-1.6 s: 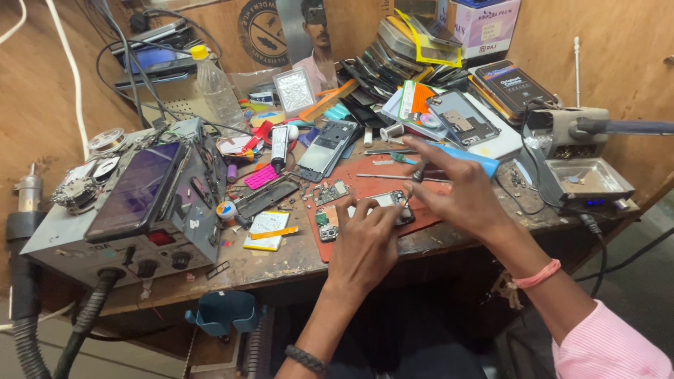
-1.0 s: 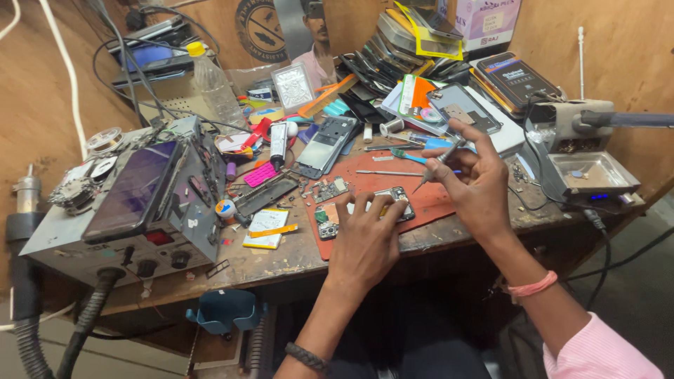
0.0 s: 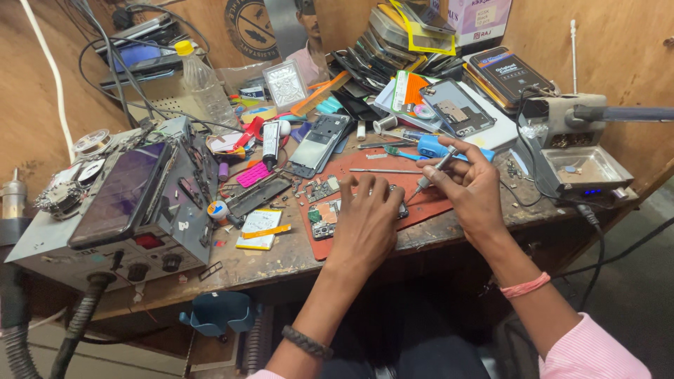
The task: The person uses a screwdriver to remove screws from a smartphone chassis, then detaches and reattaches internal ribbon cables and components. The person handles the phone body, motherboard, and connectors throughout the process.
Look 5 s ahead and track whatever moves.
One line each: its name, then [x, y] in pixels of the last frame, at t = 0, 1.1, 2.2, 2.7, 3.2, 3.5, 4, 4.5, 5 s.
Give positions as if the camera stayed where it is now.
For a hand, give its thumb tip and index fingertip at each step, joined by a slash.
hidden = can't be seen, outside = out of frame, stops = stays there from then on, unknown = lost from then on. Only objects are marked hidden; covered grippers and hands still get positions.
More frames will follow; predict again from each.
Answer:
opened smartphone chassis: [358, 213] [360, 214] [359, 213] [363, 203] [367, 187] [369, 191] [368, 194] [371, 194] [378, 198]
left hand: [389, 210]/[395, 191] [307, 180]/[300, 155] [328, 242]/[331, 187] [311, 220]/[275, 174] [336, 182]/[336, 174] [343, 183]/[340, 171] [345, 183]/[342, 178] [345, 185]/[344, 176] [354, 187]/[355, 179]
right hand: [430, 170]/[439, 139] [415, 183]/[419, 157] [386, 229]/[379, 184] [378, 221]/[380, 193] [378, 212]/[384, 185] [380, 209]/[382, 185] stops

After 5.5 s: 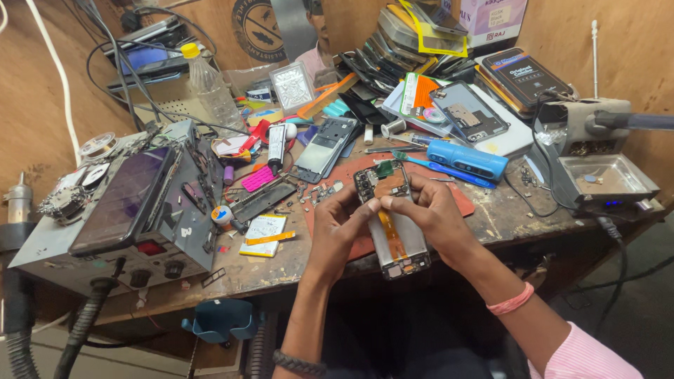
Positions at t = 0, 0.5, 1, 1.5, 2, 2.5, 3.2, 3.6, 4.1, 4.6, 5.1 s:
opened smartphone chassis: [393, 218] [397, 220] [394, 221] [395, 223] [395, 225] [393, 226] [397, 224] [394, 224] [393, 224] [361, 199] [371, 204]
left hand: [375, 203]/[382, 190] [379, 208]/[385, 198] [375, 211]/[381, 202] [376, 213]/[380, 200] [379, 211]/[380, 197] [379, 213]/[382, 198] [379, 217]/[385, 201] [377, 211]/[382, 201] [376, 207]/[378, 199] [342, 198]/[334, 182] [286, 204]/[288, 192]
right hand: [387, 200]/[380, 193] [385, 201]/[384, 191] [388, 206]/[382, 195] [394, 207]/[383, 195] [396, 214]/[383, 196] [388, 213]/[383, 193] [387, 214]/[385, 195] [391, 212]/[384, 192] [385, 211]/[382, 192] [364, 239]/[380, 178] [371, 236]/[385, 172]

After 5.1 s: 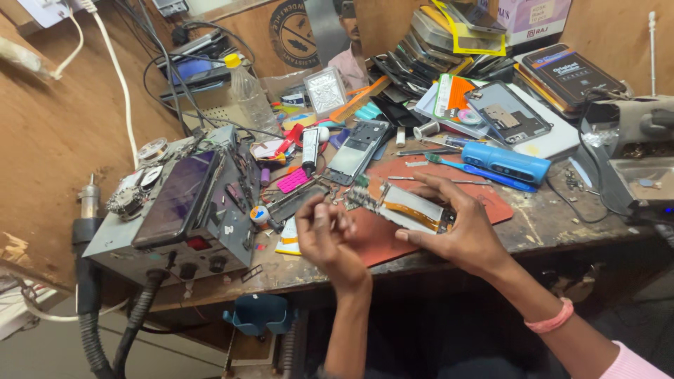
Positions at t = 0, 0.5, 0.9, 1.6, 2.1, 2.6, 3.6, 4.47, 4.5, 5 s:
opened smartphone chassis: [400, 206] [392, 209] [388, 214] [392, 203] [403, 200] [407, 199] [401, 195] [405, 203] stops
orange ribbon cable: [291, 240] [314, 235] [329, 230] [359, 221] hidden hidden [417, 190] [413, 190] [414, 190] [417, 194]
left hand: [318, 205]/[319, 194] [318, 243]/[320, 225] [337, 208]/[334, 202] [375, 195]/[376, 190] [418, 196]/[410, 187] [423, 189]/[414, 182] [392, 199]/[386, 192] [394, 202]/[390, 193] [395, 202]/[391, 193] [402, 218]/[417, 194]
right hand: [400, 238]/[415, 175] [395, 245]/[405, 184] [392, 250]/[403, 182] [419, 205]/[423, 166] [430, 201]/[413, 187] [433, 184]/[420, 182] [447, 181]/[432, 171] [446, 184]/[432, 177] [446, 184]/[433, 177] [441, 187]/[426, 175]

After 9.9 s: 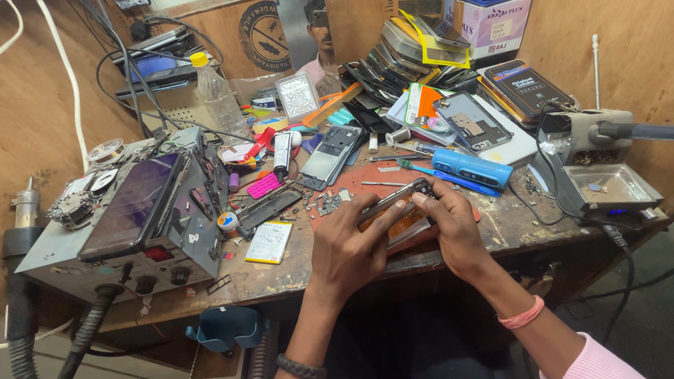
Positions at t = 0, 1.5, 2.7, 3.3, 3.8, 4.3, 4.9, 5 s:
left hand: [380, 230]/[404, 200] [383, 233]/[407, 202] [382, 231]/[404, 203] [383, 233]/[407, 200] [382, 227]/[406, 198] [384, 227]/[407, 198] [385, 223]/[400, 193] [372, 211]/[359, 171]

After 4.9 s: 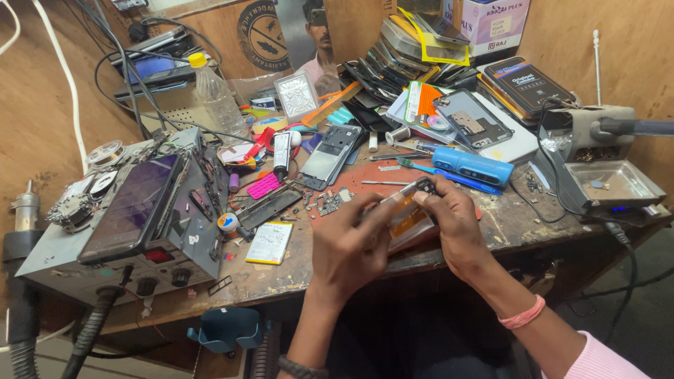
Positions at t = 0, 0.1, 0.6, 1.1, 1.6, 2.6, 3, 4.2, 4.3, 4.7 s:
left hand: [385, 223]/[399, 194] [372, 212]/[358, 172] [363, 206]/[362, 185] [363, 210]/[367, 190] [365, 211]/[366, 192] [362, 208]/[365, 192] [366, 209]/[369, 190] [362, 217]/[368, 193] stops
right hand: [418, 192]/[408, 186] [427, 189]/[416, 179] [426, 186]/[418, 168] [429, 185]/[420, 166] [430, 186]/[420, 170] [419, 191]/[415, 175] [407, 202]/[413, 179] [406, 203]/[412, 185] stops

